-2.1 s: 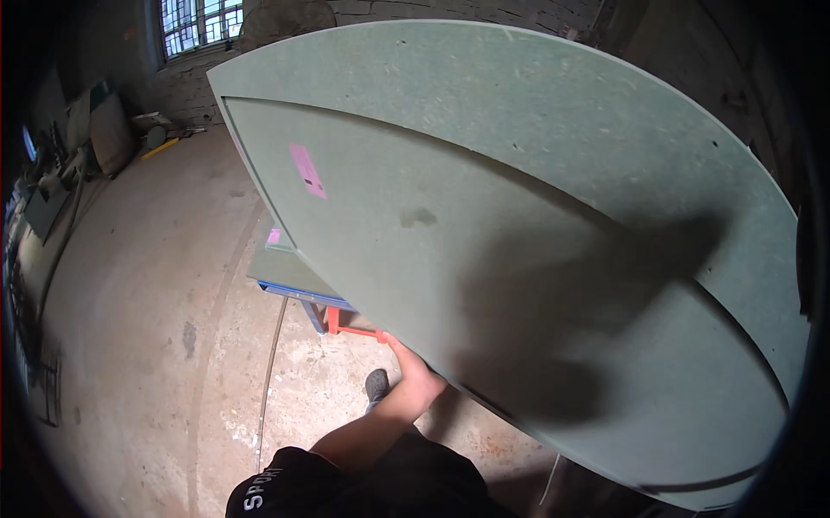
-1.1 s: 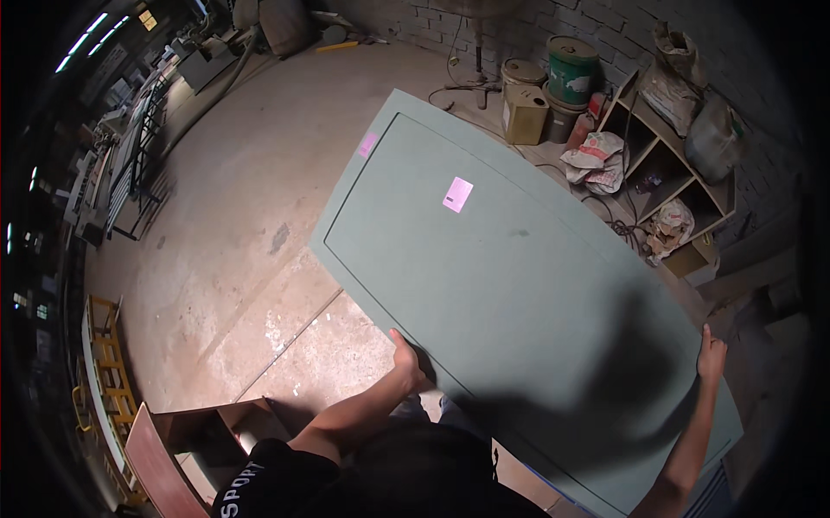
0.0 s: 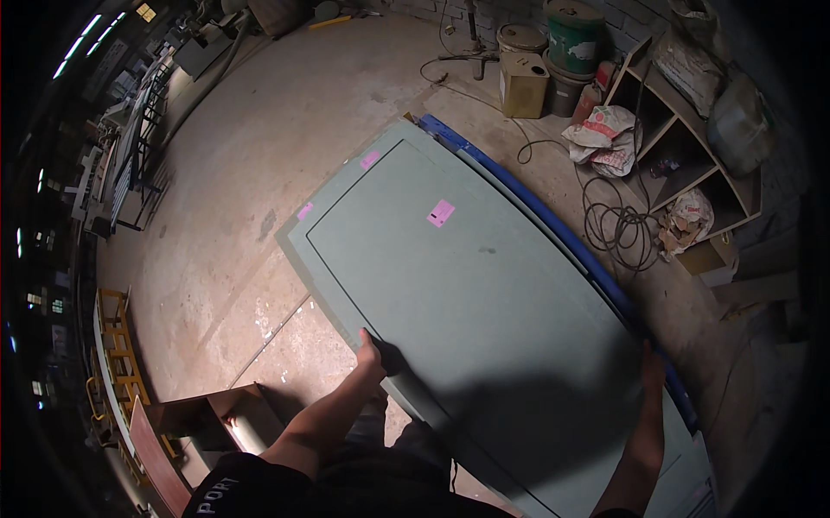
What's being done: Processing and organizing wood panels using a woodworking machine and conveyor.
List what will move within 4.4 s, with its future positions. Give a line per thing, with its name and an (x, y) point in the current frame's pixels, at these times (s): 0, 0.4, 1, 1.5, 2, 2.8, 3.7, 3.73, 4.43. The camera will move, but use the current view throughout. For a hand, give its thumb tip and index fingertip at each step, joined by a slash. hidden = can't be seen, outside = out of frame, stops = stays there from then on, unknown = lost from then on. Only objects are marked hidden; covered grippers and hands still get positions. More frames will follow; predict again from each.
large green grooved wood panel with pink labels: (499, 311) (498, 304) (498, 304) (498, 304) (483, 295) (502, 305) (504, 311) (504, 311) (509, 304)
left hand: (363, 327)/(379, 340) (394, 379)/(387, 360) (317, 361)/(315, 354) (313, 233)/(314, 227) (309, 227)/(311, 231) (311, 225)/(311, 213) (311, 233)/(321, 223) (312, 231)/(321, 223) (318, 222)/(322, 222)
right hand: (647, 343)/(647, 361) (672, 325)/(673, 327) (469, 437)/(479, 433) (410, 489)/(414, 488) (341, 466)/(350, 467) (219, 435)/(221, 435) (229, 424)/(234, 426) (228, 424)/(232, 426) (221, 422)/(225, 422)

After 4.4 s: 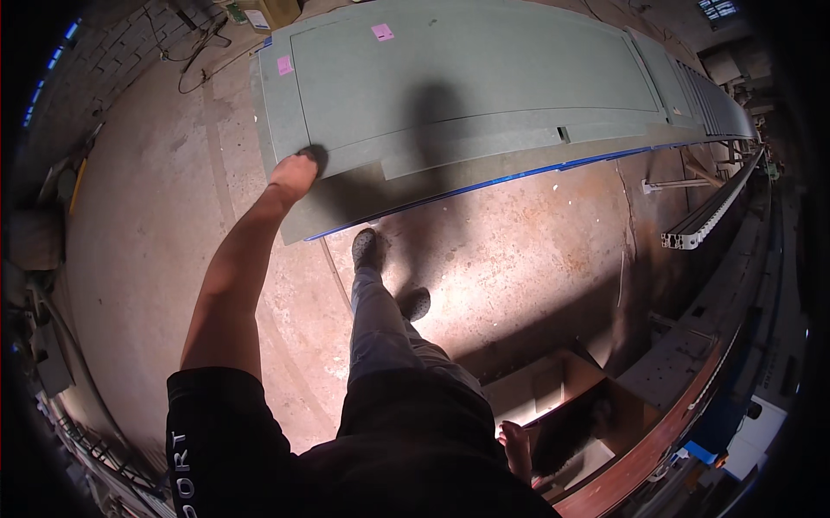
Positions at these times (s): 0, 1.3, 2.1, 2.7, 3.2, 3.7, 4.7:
large green grooved wood panel with pink labels: (467, 73) (475, 73) (475, 73) (475, 73) (475, 73) (475, 73) (609, 71)
left hand: (306, 171)/(307, 169) (295, 170)/(290, 177) (294, 180)/(292, 179) (372, 148)/(373, 142) (449, 141)/(430, 125) (442, 147)/(421, 142) (579, 93)/(565, 84)
right hand: (504, 427)/(502, 424) (490, 415)/(487, 413) (465, 371)/(461, 369) (495, 359)/(490, 357) (665, 313)/(662, 311) (717, 175)/(711, 173) (654, 134)/(648, 127)

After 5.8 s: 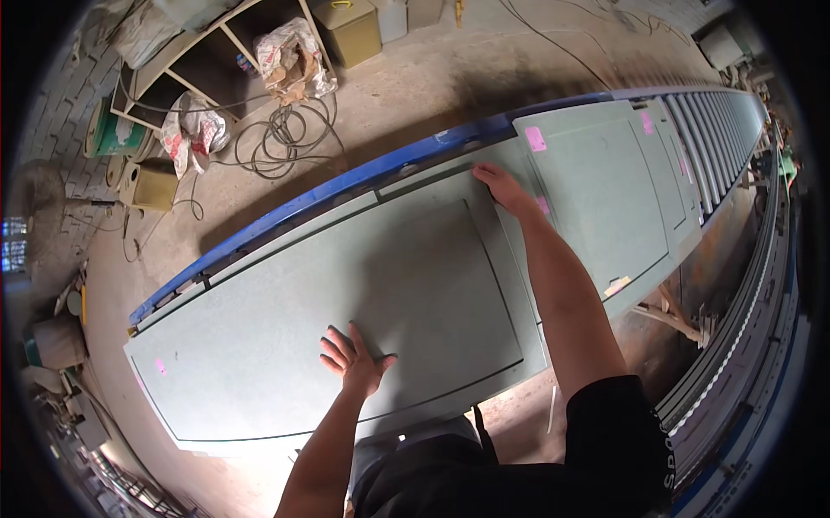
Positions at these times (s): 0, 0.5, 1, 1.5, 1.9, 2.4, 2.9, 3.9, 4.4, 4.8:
large green grooved wood panel with pink labels: (337, 317) (339, 315) (336, 315) (327, 323) (319, 328) (318, 336) (319, 336) (358, 315) (367, 317) (374, 323)
right hand: (476, 171)/(473, 169) (483, 170)/(479, 172) (486, 163)/(480, 170) (487, 164)/(485, 164) (499, 168)/(499, 171) (507, 192)/(511, 196) (530, 238)/(526, 242) (536, 320)/(531, 322) (543, 350)/(534, 349) (545, 360)/(537, 349)

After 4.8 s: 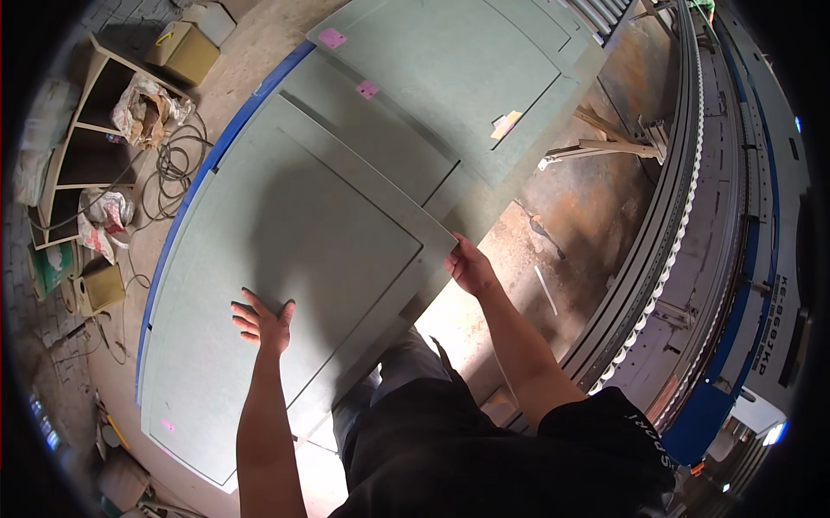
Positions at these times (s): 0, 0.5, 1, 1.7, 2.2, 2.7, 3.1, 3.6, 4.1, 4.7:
large green grooved wood panel with pink labels: (266, 285) (260, 283) (257, 282) (259, 298) (258, 295) (252, 302) (267, 327) (238, 330) (239, 334) (241, 321)
left hand: (292, 302)/(242, 293) (287, 317)/(242, 292) (288, 313)/(243, 289) (329, 364)/(299, 339) (348, 385)/(317, 361) (348, 386)/(319, 361) (344, 376)/(321, 352) (317, 396)/(305, 382) (315, 426)/(296, 408) (301, 440)/(276, 425)
right hand: (464, 239)/(450, 232) (458, 240)/(447, 229) (458, 231)/(444, 223) (451, 218)/(446, 215) (443, 210)/(447, 208) (437, 201)/(443, 202) (449, 186)/(449, 193) (464, 193)/(467, 201) (408, 402)/(407, 396) (433, 464)/(433, 456)

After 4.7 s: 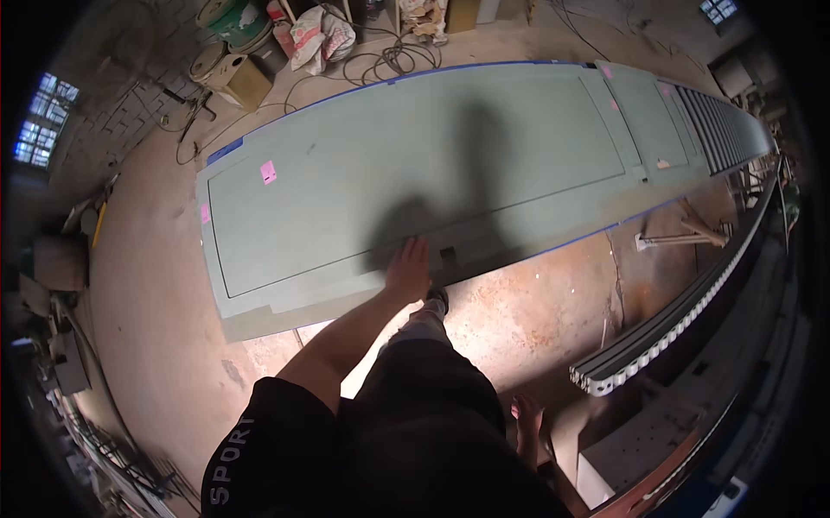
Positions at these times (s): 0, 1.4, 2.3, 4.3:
left hand: (428, 281)/(422, 244) (334, 279)/(336, 264) (329, 280)/(337, 248) (431, 235)/(416, 210)
right hand: (518, 397)/(516, 393) (384, 470)/(383, 466) (333, 458)/(334, 454) (655, 339)/(659, 341)

